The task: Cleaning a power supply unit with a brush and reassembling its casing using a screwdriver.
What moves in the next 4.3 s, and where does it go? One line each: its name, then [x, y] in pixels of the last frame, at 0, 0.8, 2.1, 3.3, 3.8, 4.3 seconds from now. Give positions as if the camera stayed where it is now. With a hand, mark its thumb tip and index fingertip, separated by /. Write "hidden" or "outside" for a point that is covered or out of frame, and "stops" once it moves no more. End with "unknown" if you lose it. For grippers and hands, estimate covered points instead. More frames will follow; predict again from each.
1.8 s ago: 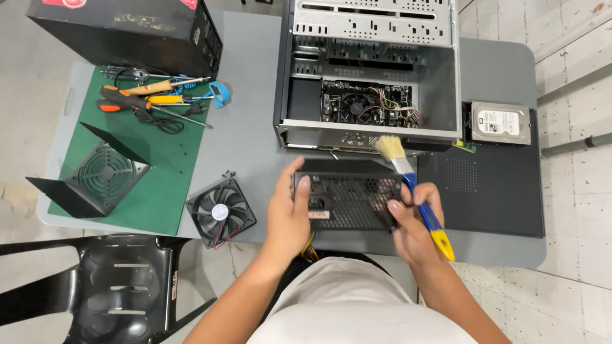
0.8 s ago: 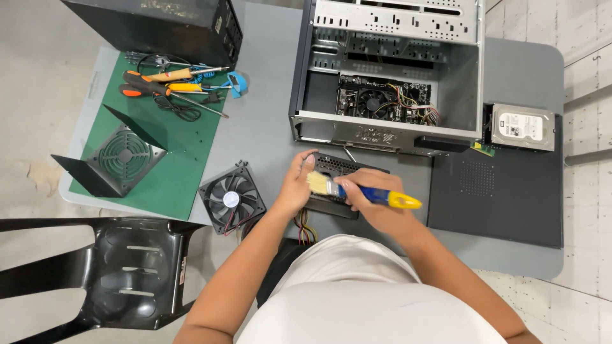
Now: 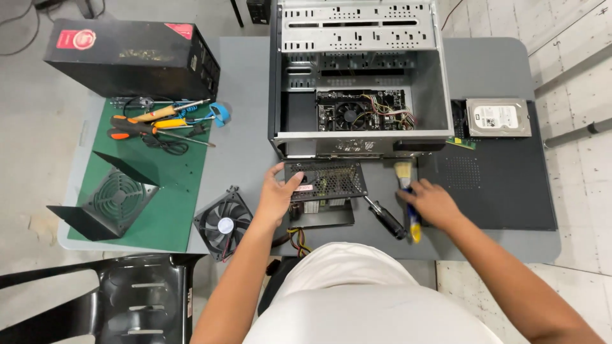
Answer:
black perforated power supply unit: [325, 189] [335, 197] [332, 207] [318, 202] [329, 205] [324, 204]
paintbrush with blue and yellow handle: [410, 201] [380, 228] stops
long screwdriver with clear dark handle: [379, 211] [469, 174] [320, 192] [314, 191] [302, 186] [310, 186]
left hand: [294, 177]/[280, 171] [308, 201]/[312, 190] [311, 212]/[317, 201] [308, 208]/[315, 199] [308, 210]/[311, 199] [308, 211]/[302, 199]
right hand: [411, 199]/[402, 195] [520, 163]/[528, 163] [331, 210]/[337, 173] [312, 214]/[349, 175] [329, 193]/[318, 196] [307, 209]/[310, 164]

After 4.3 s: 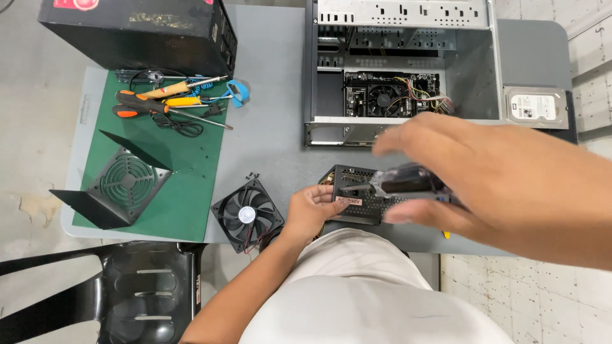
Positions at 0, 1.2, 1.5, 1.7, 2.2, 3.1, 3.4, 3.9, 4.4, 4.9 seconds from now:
black perforated power supply unit: [361, 196] [373, 199] [373, 199] [371, 199] [366, 196] [370, 199] [372, 200] [371, 199] [372, 199] [378, 201]
long screwdriver with clear dark handle: [390, 183] [399, 166] [391, 165] [393, 168] [396, 195] [396, 188] [404, 182] [393, 188] [385, 177] [419, 169]
left hand: [346, 203]/[336, 190] [350, 203]/[344, 197] [350, 203]/[342, 196] [348, 201]/[342, 194] [350, 206]/[340, 196] [349, 205]/[342, 197] [348, 205]/[340, 198] [349, 206]/[340, 198] [351, 201]/[342, 198] [355, 205]/[348, 204]
right hand: [397, 212]/[389, 157] [479, 146]/[405, 124] [463, 151]/[399, 135] [411, 169]/[422, 138] [418, 218]/[405, 187] [407, 205]/[436, 181] [413, 186]/[448, 166] [430, 206]/[415, 185] [405, 216]/[404, 194] [513, 146]/[468, 106]

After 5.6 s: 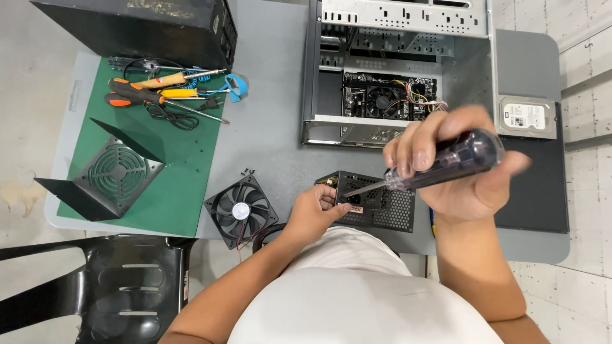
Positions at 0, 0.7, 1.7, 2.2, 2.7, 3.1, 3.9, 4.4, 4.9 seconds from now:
long screwdriver with clear dark handle: [411, 176] [404, 169] [459, 218] [461, 226] [475, 232] [489, 178] [455, 169] [419, 167] [408, 180]
left hand: [350, 206]/[340, 201] [348, 209]/[340, 194] [345, 195]/[336, 192] [348, 195]/[341, 197] [343, 195]/[324, 182] [345, 209]/[345, 200] [338, 201]/[335, 193] [340, 203]/[338, 197] [339, 203]/[338, 201]
right hand: [516, 163]/[446, 136] [502, 141]/[431, 130] [376, 225]/[375, 170] [370, 228]/[371, 173] [375, 221]/[373, 174] [593, 159]/[570, 153] [527, 136]/[510, 147] [453, 167]/[477, 127] [471, 200]/[443, 151]

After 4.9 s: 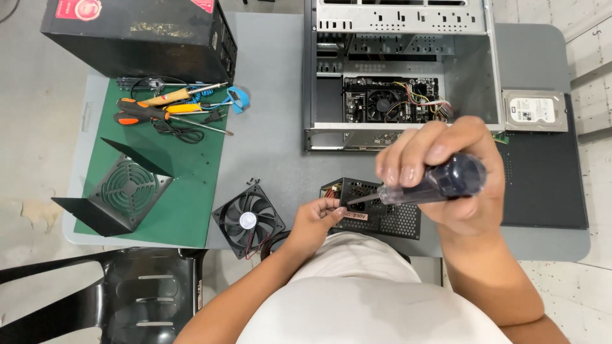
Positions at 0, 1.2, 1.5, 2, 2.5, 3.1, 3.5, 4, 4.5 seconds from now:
long screwdriver with clear dark handle: [402, 192] [414, 181] [401, 183] [407, 186] [400, 178] [405, 177] [400, 177] [408, 173] [410, 177]
left hand: [344, 210]/[344, 207] [354, 207]/[344, 211] [354, 204]/[339, 211] [356, 209]/[340, 209] stops
right hand: [464, 210]/[435, 161] [480, 188]/[432, 137] [446, 188]/[402, 151] [440, 203]/[436, 144] [439, 184]/[430, 139] [435, 187]/[438, 130] [448, 174]/[404, 138] [468, 172]/[417, 130] [465, 174]/[423, 122]

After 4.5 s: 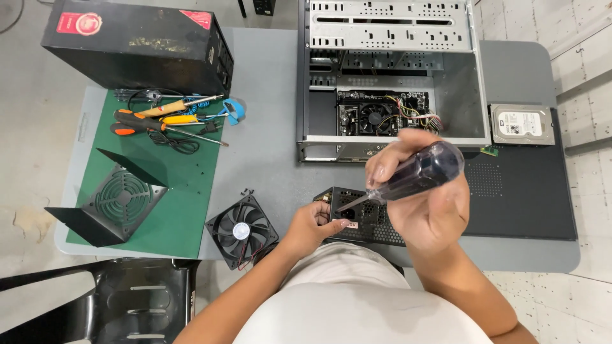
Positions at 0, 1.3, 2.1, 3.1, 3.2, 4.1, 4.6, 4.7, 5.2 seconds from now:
long screwdriver with clear dark handle: [392, 188] [399, 191] [402, 189] [464, 261] [463, 260] [469, 233] [465, 224] [461, 218] [429, 232]
small dark screw: hidden [336, 210] [339, 208] [277, 177] stops
left hand: [347, 222]/[334, 223] [347, 222]/[340, 206] [340, 213]/[340, 207] [268, 168]/[271, 173] [278, 170]/[287, 181] [342, 210]/[346, 214] [340, 211]/[346, 216] [340, 211]/[345, 215] [344, 214]/[347, 219]
right hand: [442, 186]/[404, 136] [434, 196]/[441, 152] [456, 190]/[423, 138] [362, 245]/[366, 192] [362, 244]/[366, 192] [524, 247]/[510, 225] [562, 254]/[501, 207] [552, 237]/[486, 203] [482, 263]/[476, 209]

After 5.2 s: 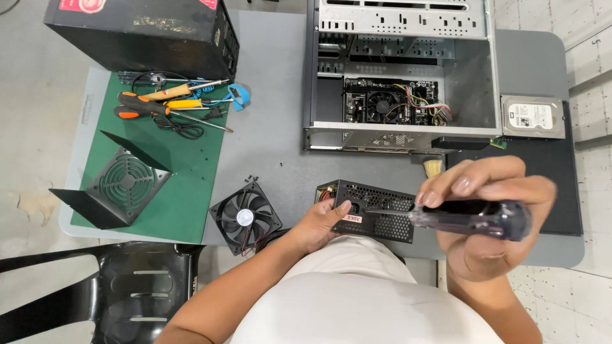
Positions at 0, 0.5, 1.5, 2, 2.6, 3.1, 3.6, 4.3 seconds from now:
long screwdriver with clear dark handle: [440, 217] [436, 212] [424, 196] [413, 221] [424, 224] [419, 214] [431, 205] [430, 217]
right hand: [496, 249]/[490, 195] [526, 241]/[491, 195] [507, 200]/[455, 169] [437, 247]/[434, 211] [434, 257]/[471, 212] [458, 274]/[440, 230] [442, 213]/[476, 184] [441, 224]/[481, 218]

